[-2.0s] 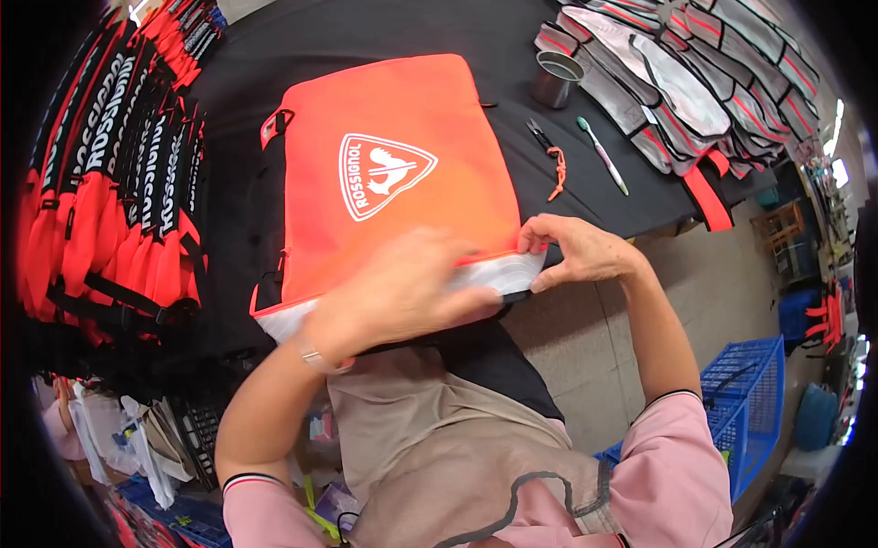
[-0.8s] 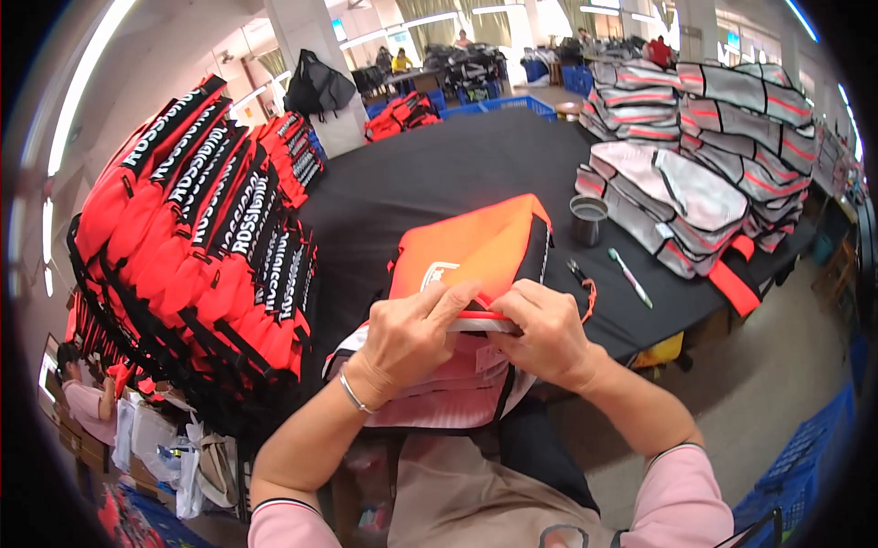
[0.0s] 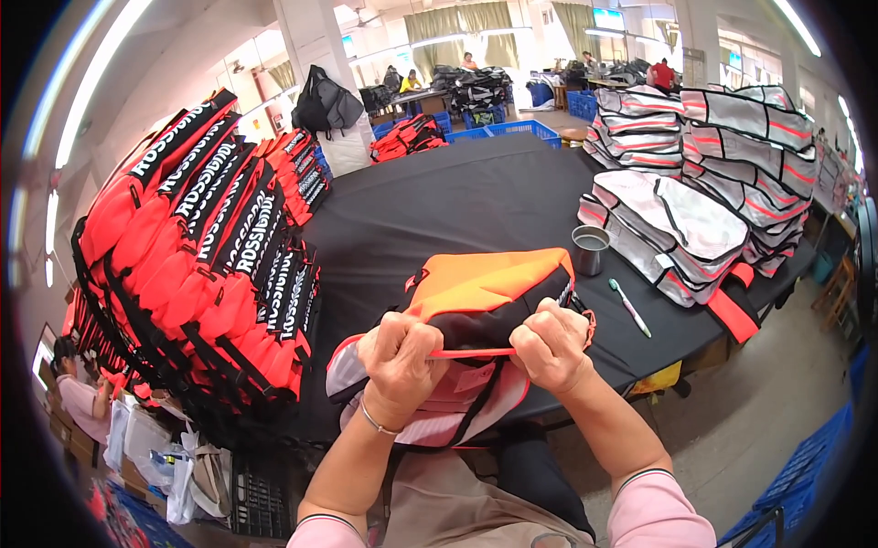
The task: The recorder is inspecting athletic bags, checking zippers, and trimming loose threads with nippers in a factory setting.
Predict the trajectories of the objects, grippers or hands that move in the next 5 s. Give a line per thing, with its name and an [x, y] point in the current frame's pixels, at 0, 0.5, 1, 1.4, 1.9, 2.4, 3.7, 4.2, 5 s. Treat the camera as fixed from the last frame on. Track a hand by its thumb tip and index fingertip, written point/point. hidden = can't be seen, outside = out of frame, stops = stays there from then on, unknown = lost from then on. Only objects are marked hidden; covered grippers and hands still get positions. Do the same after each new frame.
red-orange Rossignol backpack: [473, 322] [480, 319] [483, 336] [471, 354] [482, 362] [481, 347] [420, 371] [384, 329] [474, 339]
left hand: [437, 338]/[429, 345] [454, 338]/[446, 356] [429, 392]/[405, 373] [433, 415]/[425, 405] [453, 474]/[450, 454] [454, 434]/[462, 424] [386, 323]/[363, 293] [251, 289]/[243, 271] [302, 168]/[304, 170]
right hand: [517, 326]/[523, 340] [520, 301]/[525, 301] [559, 287]/[573, 284] [546, 429]/[503, 335] [481, 468]/[476, 445] [492, 441]/[494, 431] [435, 289]/[434, 274] [541, 286]/[523, 257] [616, 112]/[600, 113]

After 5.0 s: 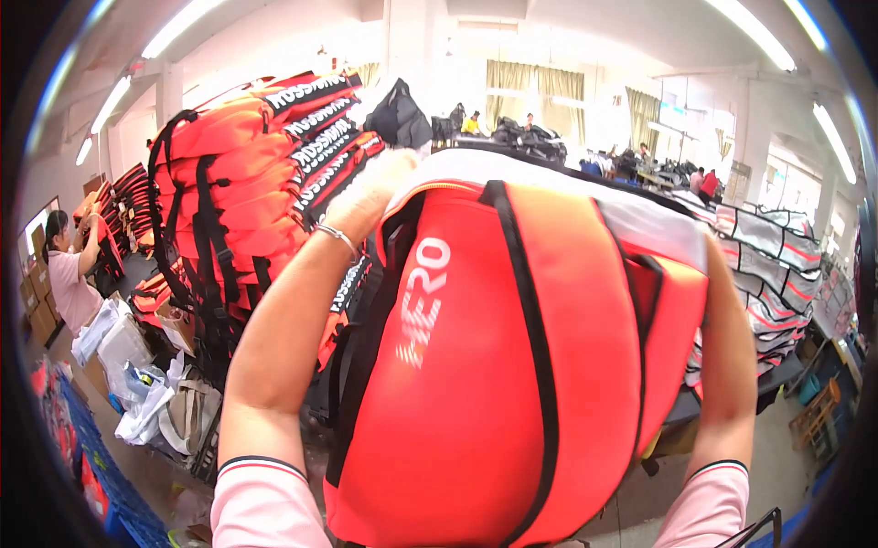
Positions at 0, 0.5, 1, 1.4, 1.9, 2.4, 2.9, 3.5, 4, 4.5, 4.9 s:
red-orange Rossignol backpack: [508, 356] [452, 419] [458, 429] [466, 397] [478, 396] [474, 409] [463, 421] [483, 415] stops
left hand: [418, 173]/[412, 175] [422, 416]/[427, 391] [435, 320]/[439, 323] [509, 322]/[519, 294] [498, 346]/[523, 312] [482, 425]/[497, 409] [477, 444]/[463, 450] [482, 439]/[486, 426] [500, 410]/[495, 403] [490, 405]/[484, 419] [499, 389]/[482, 399]
right hand: [656, 206]/[644, 205] [490, 420]/[489, 392] [532, 341]/[529, 338] [534, 316]/[533, 314] [535, 358]/[542, 326] [517, 424]/[515, 401] [498, 471]/[495, 469] [488, 377]/[502, 407] [493, 362]/[504, 391] [493, 370]/[503, 396] [513, 360]/[509, 393]

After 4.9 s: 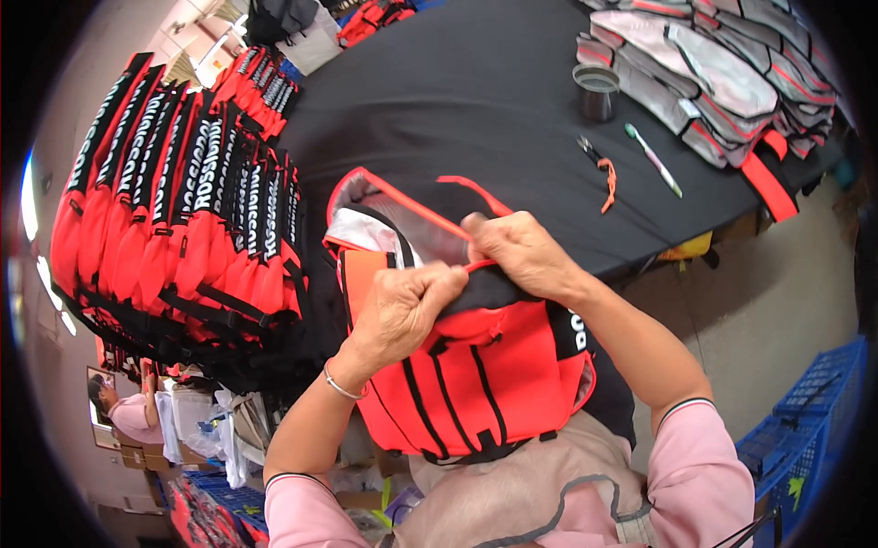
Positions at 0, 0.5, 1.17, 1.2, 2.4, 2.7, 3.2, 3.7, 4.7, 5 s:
red-orange Rossignol backpack: [460, 322] [440, 329] [441, 327] [435, 328] [397, 331] [368, 353] [342, 373] [358, 364] [378, 354] [356, 372]
left hand: [461, 276]/[448, 293] [448, 228]/[445, 225] [382, 166]/[400, 177] [349, 151]/[374, 163] [298, 227]/[283, 218] [292, 248]/[295, 243] [276, 297]/[312, 277] [295, 317]/[330, 281] [283, 353]/[302, 280] [263, 317]/[289, 252]
right hand: [463, 228]/[483, 271] [496, 301]/[458, 247] [540, 277]/[518, 283] [554, 270]/[528, 278] [326, 213]/[297, 194] [306, 229]/[288, 221] [276, 290]/[275, 259] [283, 234]/[300, 218] [287, 231]/[301, 221] [322, 266]/[306, 223]

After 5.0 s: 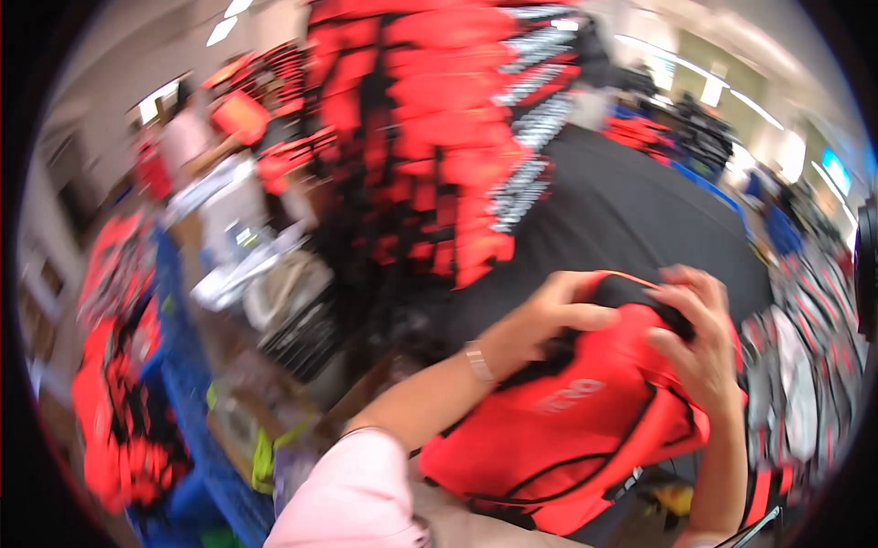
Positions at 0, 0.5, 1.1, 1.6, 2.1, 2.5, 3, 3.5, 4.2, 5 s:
red-orange Rossignol backpack: [597, 404] [541, 417] [520, 395] [594, 378] [572, 405] [575, 407] [577, 409] [571, 405] stops
left hand: [614, 318]/[640, 296] [620, 329]/[610, 290] [579, 261]/[566, 255] [583, 311]/[573, 279] [528, 400]/[529, 345] [548, 469]/[566, 450] outside [536, 376]/[551, 345] [521, 381]/[536, 348] [528, 396]/[542, 364]
right hand: [653, 330]/[666, 298] [690, 290]/[695, 312] unknown

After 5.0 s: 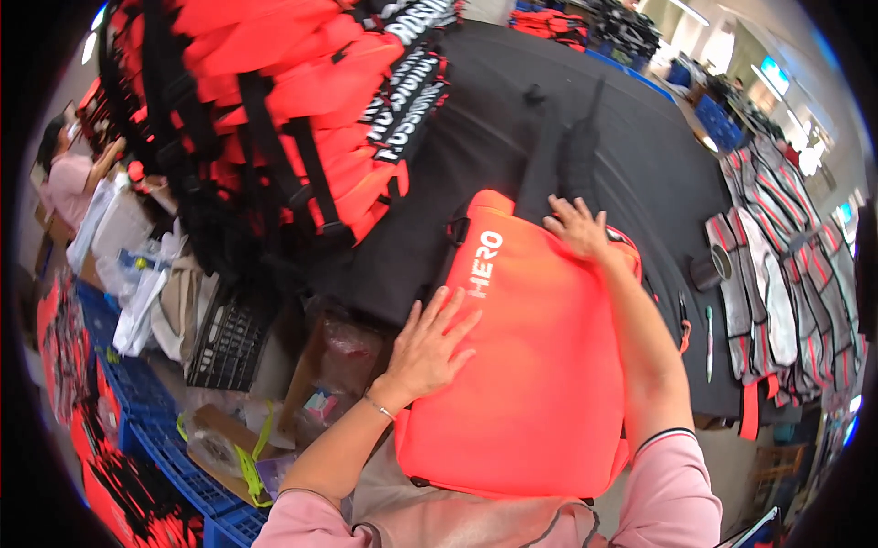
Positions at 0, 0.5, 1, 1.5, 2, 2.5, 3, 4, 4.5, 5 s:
red-orange Rossignol backpack: [521, 349] [535, 355] [555, 348] [526, 349] [518, 357] [517, 357] [521, 351] stops
thread nippers with orange cord: [683, 312] [683, 312] [672, 307] [668, 275] [635, 274] [636, 287] [655, 290] [603, 257] [592, 258] [591, 258]
left hand: [472, 356]/[479, 315] [430, 345]/[444, 306] [519, 281]/[527, 258] [583, 307]/[585, 274] [580, 314]/[581, 289] [587, 257]/[586, 251] [591, 262]/[590, 257] [568, 249]/[567, 239] stops
right hand: [544, 222]/[553, 197] [554, 302]/[553, 273] [672, 308]/[676, 310] [659, 280]/[664, 278] [623, 281]/[627, 287] [621, 285]/[624, 292] [643, 287]/[643, 293] [607, 262]/[612, 256] [599, 260]/[604, 256] [597, 260]/[604, 256]

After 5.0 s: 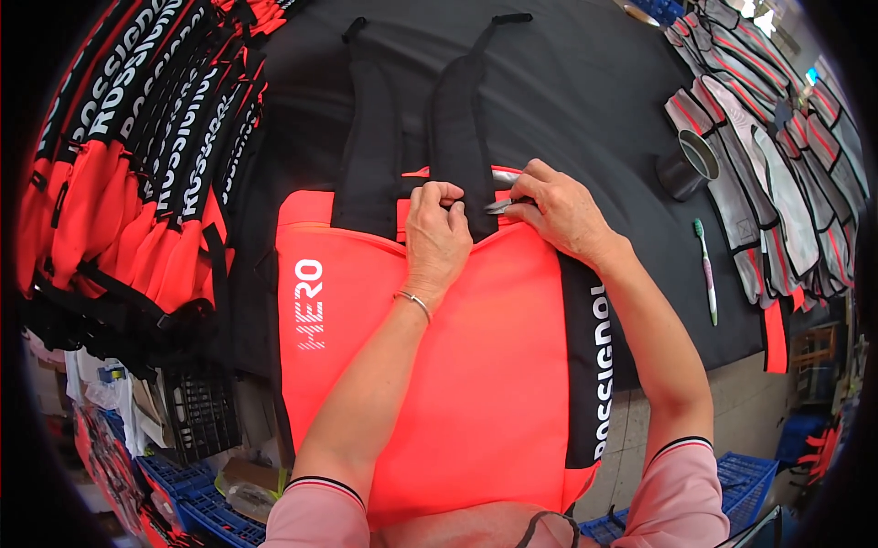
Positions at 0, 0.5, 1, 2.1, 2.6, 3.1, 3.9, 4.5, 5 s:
thread nippers with orange cord: [505, 207] [491, 182] [506, 197] [481, 198] [480, 200] [476, 203] [453, 218] [459, 202] [499, 188]
left hand: [458, 206]/[453, 197] [481, 295]/[472, 253] [485, 295]/[477, 253] [438, 224]/[436, 220] [422, 222]/[416, 221] [436, 229]/[431, 219] [428, 224]/[419, 224] [423, 228]/[417, 230] [458, 316]/[459, 318]
right hand: [510, 209]/[521, 198] [491, 200]/[509, 177] [512, 201]/[525, 190] [482, 204]/[498, 191] [481, 205]/[498, 192] [476, 209]/[493, 198] [458, 223]/[474, 211] [464, 208]/[478, 204] [500, 204]/[520, 189]

